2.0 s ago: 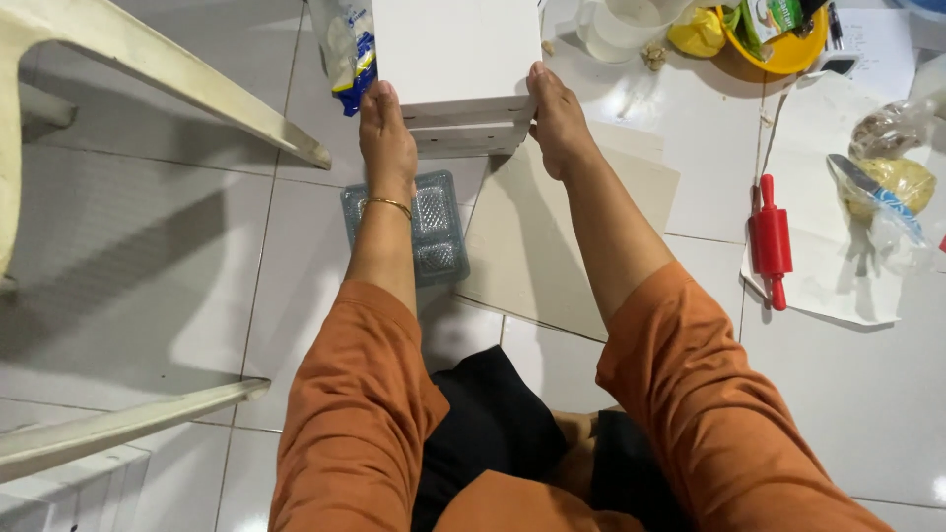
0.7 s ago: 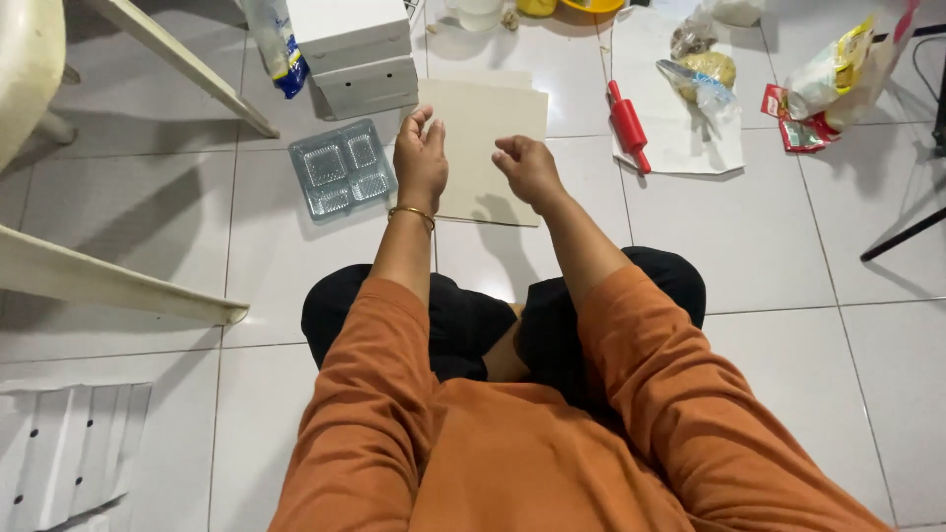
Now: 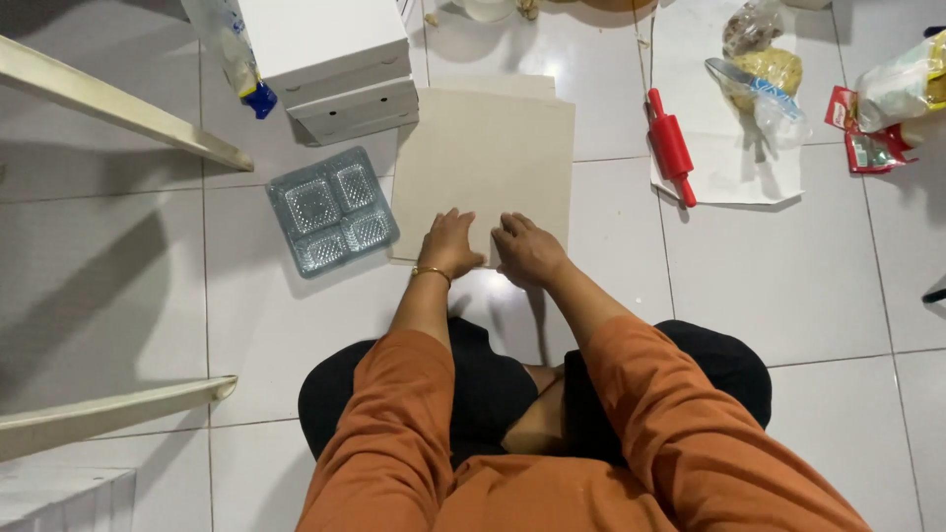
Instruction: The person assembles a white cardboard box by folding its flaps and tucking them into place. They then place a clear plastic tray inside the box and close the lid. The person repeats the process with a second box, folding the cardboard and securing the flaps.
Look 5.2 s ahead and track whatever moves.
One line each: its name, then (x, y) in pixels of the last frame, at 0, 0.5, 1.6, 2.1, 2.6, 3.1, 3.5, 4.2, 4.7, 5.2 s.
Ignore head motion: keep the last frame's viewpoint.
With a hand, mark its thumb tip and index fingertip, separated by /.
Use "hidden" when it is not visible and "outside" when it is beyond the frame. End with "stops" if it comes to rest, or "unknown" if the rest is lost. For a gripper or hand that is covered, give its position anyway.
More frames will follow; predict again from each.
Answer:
beige and white cardboard box blank: (483, 177) (500, 186) (509, 183) (507, 184) (506, 184) (506, 197) (505, 197) (502, 186) stops
left hand: (485, 260)/(474, 215) (487, 278)/(498, 242) (498, 277)/(480, 247) (495, 274)/(502, 259) (490, 257)/(492, 256) (465, 267)/(475, 258) (456, 268)/(468, 274) (466, 248)/(450, 228) (492, 269)/(500, 238) (471, 285)/(468, 245)
right hand: (501, 272)/(495, 234) (538, 260)/(537, 247) (438, 97)/(433, 116) (435, 116)/(439, 126) (530, 250)/(518, 244) (536, 266)/(531, 258) (523, 269)/(525, 263) (521, 245)/(549, 225) (515, 248)/(509, 224) (503, 284)/(525, 242)

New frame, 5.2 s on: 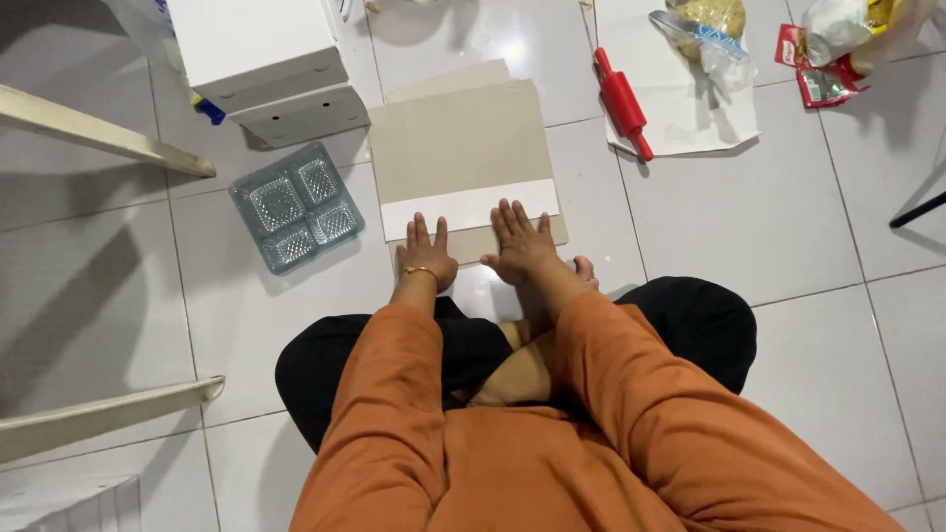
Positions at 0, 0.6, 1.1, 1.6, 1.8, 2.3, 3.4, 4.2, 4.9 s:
beige and white cardboard box blank: (464, 160) (462, 161) (466, 160) (461, 157) (461, 163) (422, 156) (413, 116) (472, 177) (463, 153)
left hand: (446, 261)/(439, 223) (437, 259)/(420, 224) (471, 266)/(455, 225) (430, 263)/(414, 229) (438, 251)/(420, 212) (482, 182)/(465, 147) (294, 131)/(293, 118) (459, 250)/(476, 234) (448, 228)/(433, 223)
right hand: (476, 256)/(494, 212) (489, 243)/(523, 203) (462, 265)/(473, 222) (527, 215)/(547, 181) (539, 204)/(549, 187) (495, 174)/(508, 170) (552, 128)/(560, 124) (490, 254)/(488, 239) (511, 219)/(521, 206)

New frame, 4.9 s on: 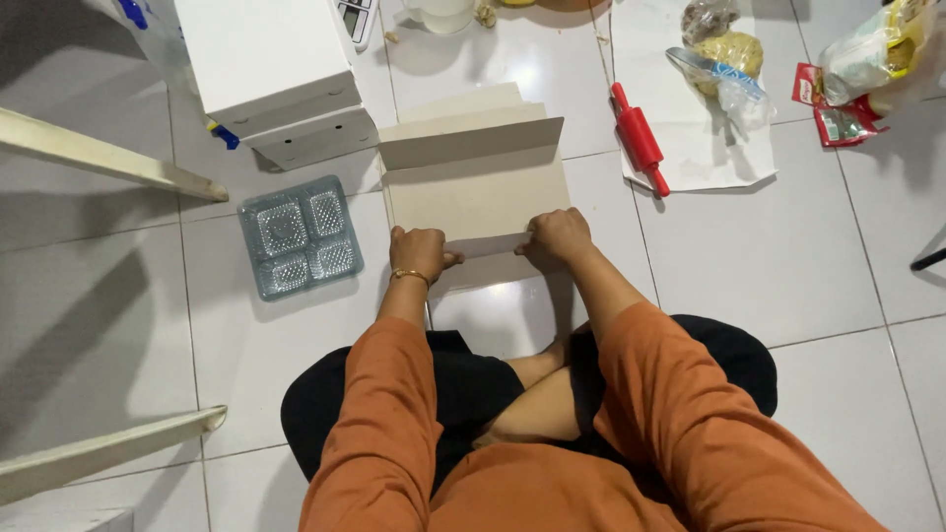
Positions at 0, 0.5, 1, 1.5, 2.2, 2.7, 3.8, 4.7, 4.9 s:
beige and white cardboard box blank: (475, 183) (471, 178) (471, 181) (468, 178) (466, 173) (510, 176) (470, 179) (469, 161) (469, 163)
left hand: (457, 258)/(442, 253) (458, 244)/(445, 204) (486, 275)/(476, 237) (473, 270)/(445, 242) (506, 237)/(498, 210) (478, 268)/(477, 224) (461, 260)/(463, 262) (462, 232)/(455, 227) (477, 241)/(451, 225)
right hand: (521, 249)/(531, 237) (517, 232)/(533, 175) (482, 282)/(493, 233) (538, 236)/(565, 193) (505, 238)/(510, 228) (549, 226)/(543, 218) (519, 251)/(522, 246) (516, 212)/(530, 184) (515, 212)/(534, 184)

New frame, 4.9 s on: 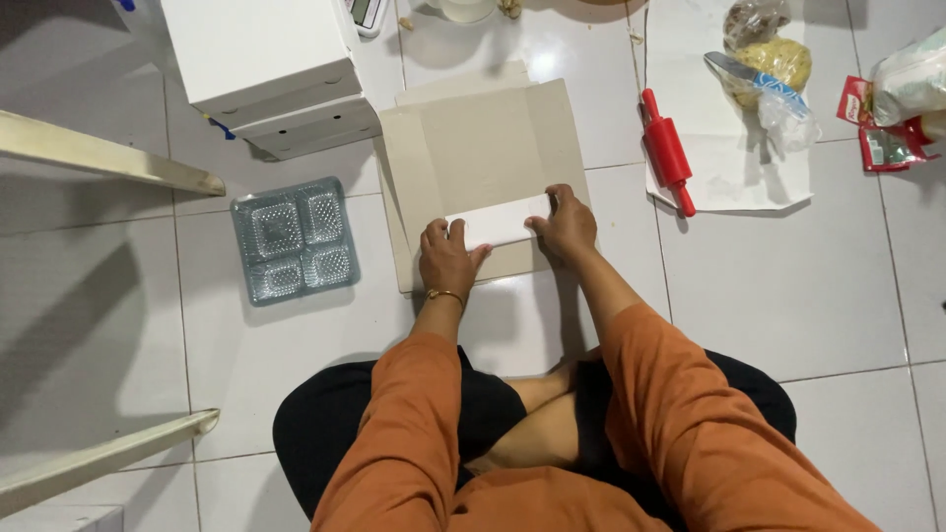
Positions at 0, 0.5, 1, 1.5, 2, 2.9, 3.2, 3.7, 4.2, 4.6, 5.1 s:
beige and white cardboard box blank: (483, 166) (484, 175) (488, 174) (483, 163) (507, 72) (491, 193) (486, 191) stops
left hand: (487, 249)/(460, 230) (486, 248)/(437, 199) (472, 251)/(430, 202) (485, 224)/(417, 194) (537, 153)/(536, 115) (480, 293)/(487, 253) (469, 270)/(479, 270) (469, 249)/(434, 213) (480, 255)/(450, 212) (483, 254)/(423, 200) (462, 255)/(420, 200)
right hand: (529, 221)/(551, 192) (483, 282)/(493, 238) (520, 274)/(544, 221) (570, 202)/(581, 197) (506, 277)/(537, 234) (509, 263)/(506, 258) (513, 266)/(504, 253) (527, 246)/(535, 208) (517, 239)/(539, 203) (496, 262)/(495, 237) (480, 291)/(490, 245)

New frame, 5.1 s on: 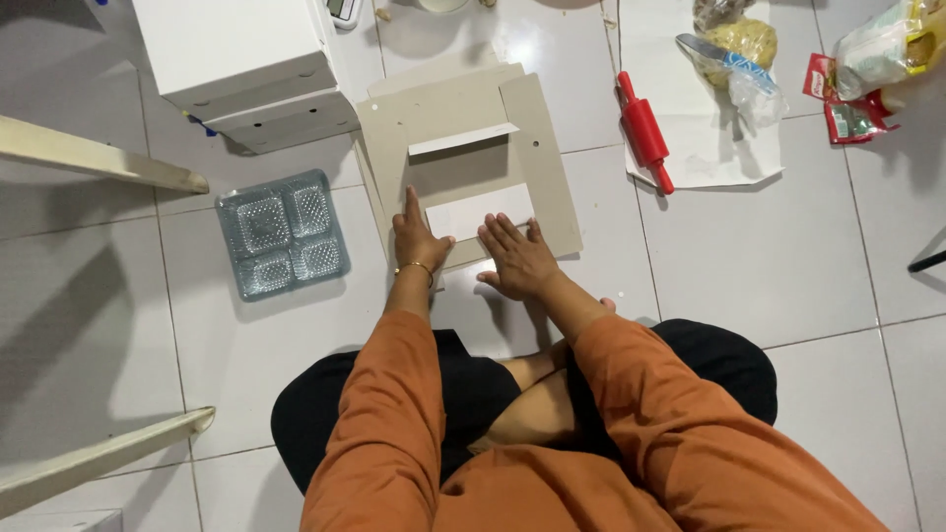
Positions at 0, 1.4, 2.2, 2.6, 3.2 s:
beige and white cardboard box blank: (469, 171) (476, 135) (476, 219) (482, 254) (480, 264)
left hand: (453, 242)/(408, 188) (551, 238)/(518, 149) (449, 204)/(463, 174) (459, 196)/(449, 158) (467, 200)/(465, 204)
right hand: (473, 275)/(480, 230) (525, 182)/(525, 166) (476, 207)/(478, 179) (485, 203)/(480, 197) (489, 211)/(494, 203)

